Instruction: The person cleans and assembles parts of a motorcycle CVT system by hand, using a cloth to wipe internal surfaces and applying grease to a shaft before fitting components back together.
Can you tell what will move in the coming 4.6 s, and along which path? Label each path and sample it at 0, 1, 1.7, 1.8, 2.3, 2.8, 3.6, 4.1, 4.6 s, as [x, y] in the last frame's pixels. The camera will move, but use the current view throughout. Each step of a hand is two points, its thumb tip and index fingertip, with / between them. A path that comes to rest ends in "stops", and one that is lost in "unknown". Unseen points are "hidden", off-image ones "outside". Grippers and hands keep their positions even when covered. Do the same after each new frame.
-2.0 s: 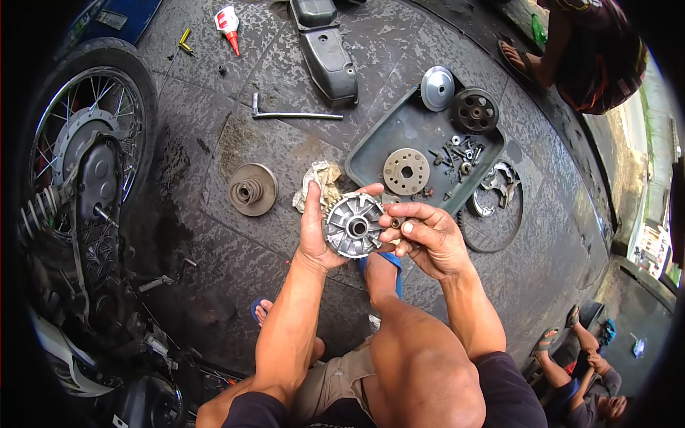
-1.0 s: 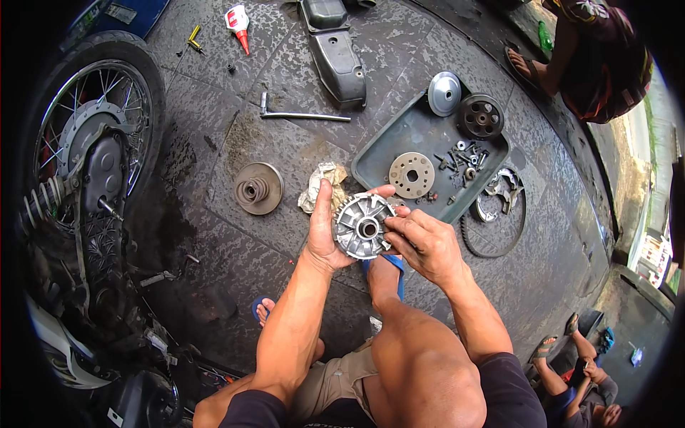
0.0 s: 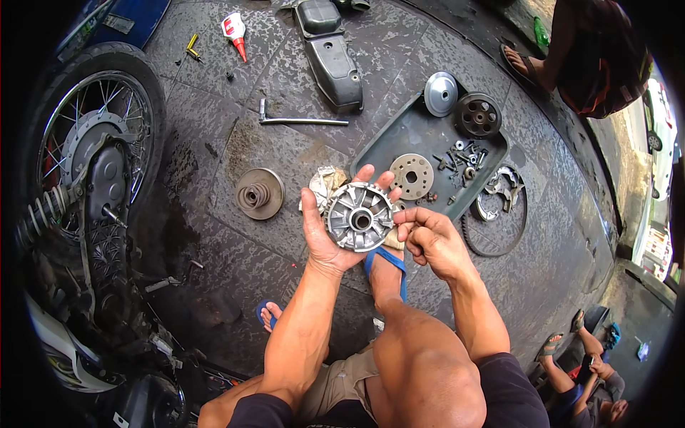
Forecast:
silver variator pulley: [360, 217] [367, 211] [373, 211] [372, 211] [366, 228] [363, 226] [368, 226] [365, 223] [364, 220]
small cylindrical roller weights: [413, 221] [414, 217] [398, 217] [426, 225] [436, 210] [422, 214] [393, 227] [429, 220] [424, 215]
left hand: [299, 188]/[370, 167] [307, 183]/[379, 172] [314, 185]/[385, 172] [311, 186]/[382, 170] [313, 186]/[389, 177] [310, 185]/[380, 179] [315, 181]/[391, 178] [312, 182]/[386, 175] [308, 181]/[381, 170]
right hand: [415, 234]/[397, 219] [425, 217]/[403, 206] [401, 225]/[403, 208] [403, 225]/[405, 208] [451, 204]/[428, 179] [432, 209]/[415, 187] [400, 229]/[399, 214] [430, 224]/[416, 191] [427, 222]/[418, 195]

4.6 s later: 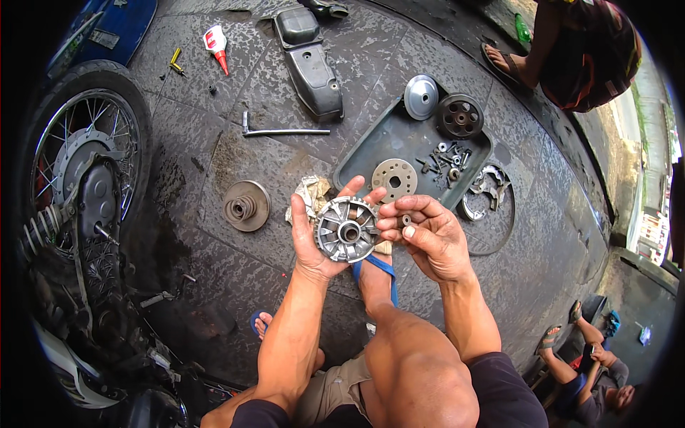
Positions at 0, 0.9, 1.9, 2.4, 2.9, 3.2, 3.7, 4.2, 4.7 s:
silver variator pulley: [347, 229] [345, 218] [330, 229] [323, 233] [366, 236] [406, 220] [389, 172] stops
small cylindrical roller weights: [406, 220] [372, 233] [371, 229] hidden hidden hidden hidden hidden hidden
small dark slide pieces: hidden hidden hidden hidden hidden hidden hidden [471, 157] [486, 156]
right hand: [408, 227]/[398, 201] [371, 240]/[378, 229] [373, 239]/[376, 223] [348, 271]/[362, 219] [357, 267]/[376, 209] [387, 239]/[425, 198] [372, 193]/[409, 156] [465, 159]/[471, 152] [485, 151]/[481, 149]

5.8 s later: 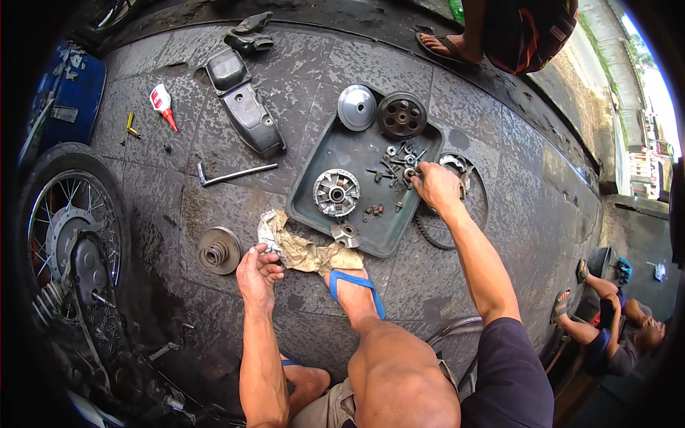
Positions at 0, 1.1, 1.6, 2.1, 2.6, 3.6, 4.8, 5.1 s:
three-notched metal ramp plate: [346, 234] [347, 236] [342, 233] hidden hidden [339, 232] [298, 236] [250, 259]
crumpled beige rag: [303, 247] [303, 247] [303, 247] [303, 247] [303, 247] [303, 247] [303, 247] [276, 243]
small dark slide pieces: [417, 174] hidden hidden hidden hidden [394, 246] hidden hidden
small metal ring washer: [409, 173] [410, 202] [386, 227] [367, 223] [390, 216] stops
left hand: [252, 248]/[265, 246] [348, 250]/[354, 231] [391, 238]/[385, 216] [374, 222]/[369, 205] [358, 215]/[354, 230] [350, 239]/[352, 227] [271, 235]/[284, 226] [231, 257]/[241, 250]
right hand: [417, 176]/[425, 175] [415, 203]/[421, 207] [394, 229]/[395, 230] [394, 213]/[391, 214] [365, 228]/[362, 240] [397, 240]/[396, 240] [345, 252]/[345, 259] [300, 261]/[306, 242]

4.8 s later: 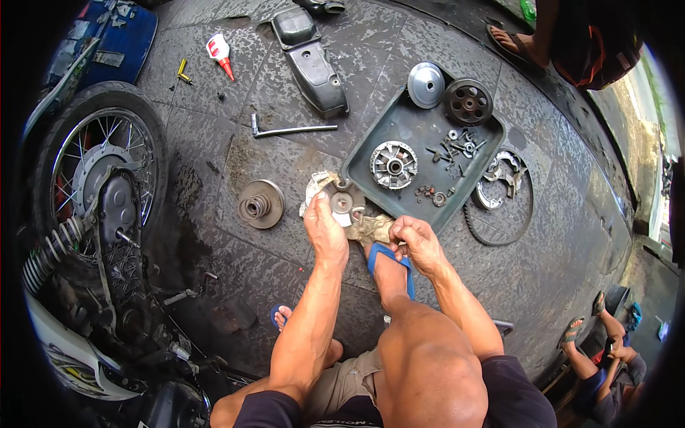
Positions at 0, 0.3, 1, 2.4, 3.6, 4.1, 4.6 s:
three-notched metal ramp plate: [342, 202] [288, 218] [300, 228] [279, 231] [320, 230] [300, 222] [283, 215]
crumpled beige rag: [364, 223] [327, 204] [317, 221] [258, 249] stops
small dark slide pieces: hidden hidden hidden [346, 241] [350, 212] [359, 199] [352, 201]
left hand: [316, 197]/[330, 189] [268, 214]/[280, 208] [280, 216]/[297, 216] [236, 231]/[268, 200] [281, 218]/[301, 208] [264, 208]/[299, 188] [248, 202]/[276, 185]
right hand: [389, 226]/[387, 234] [339, 228]/[349, 209] [313, 213]/[313, 215] [344, 249]/[335, 235] [339, 217]/[348, 202] [364, 206]/[346, 183] [357, 206]/[338, 188]

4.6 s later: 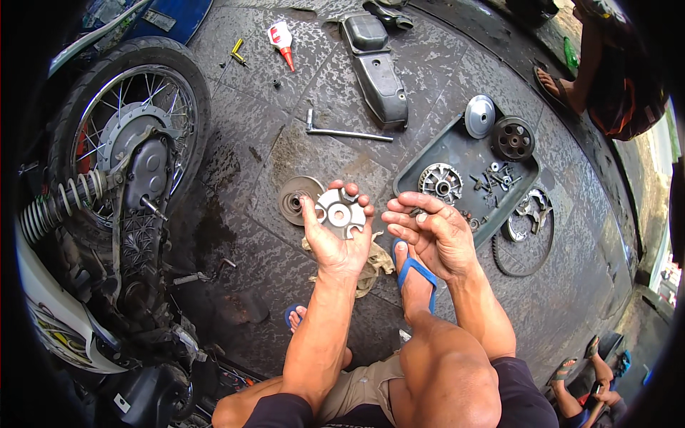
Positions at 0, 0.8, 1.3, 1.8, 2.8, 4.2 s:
three-notched metal ramp plate: [339, 214] [363, 207] [365, 210] [350, 202] [371, 211] [432, 227]
small dark slide pieces: [416, 213] [388, 212] [422, 188] [421, 204] [384, 228] hidden
left hand: [306, 193]/[342, 183] [346, 209]/[344, 166] [331, 191]/[376, 177] [314, 186]/[348, 167] [345, 190]/[379, 184] [415, 223]/[431, 225]
right hand: [420, 219]/[405, 198] [398, 211]/[398, 204] [421, 193]/[415, 175] [423, 210]/[406, 187] [384, 240]/[387, 220] [425, 247]/[441, 224]

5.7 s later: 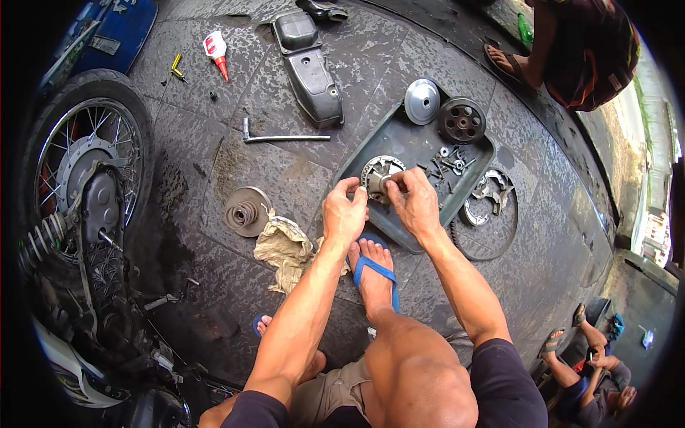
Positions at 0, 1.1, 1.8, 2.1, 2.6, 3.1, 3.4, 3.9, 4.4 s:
silver variator pulley: [382, 177] [382, 177] [389, 179] [393, 193] [392, 210] [389, 211] [388, 211] [388, 212] [384, 241]
three-notched metal ramp plate: [381, 182] [387, 182] [390, 182] [392, 199] [389, 215] [387, 215] [386, 214] [384, 214] [377, 249]
left hand: [363, 187]/[358, 180] [372, 181]/[367, 176] [378, 176]/[365, 179] [382, 178]/[372, 188] [382, 191]/[384, 190] [387, 210]/[384, 189] [382, 205]/[380, 188] [385, 207]/[381, 191] [354, 225]/[374, 234]
right hand: [395, 185]/[400, 181] [399, 187]/[412, 178] [399, 182]/[408, 174] [404, 191]/[408, 183] [395, 195]/[399, 195] [394, 226]/[396, 191] [387, 235]/[395, 186] [389, 217]/[392, 194] [395, 221]/[383, 228]

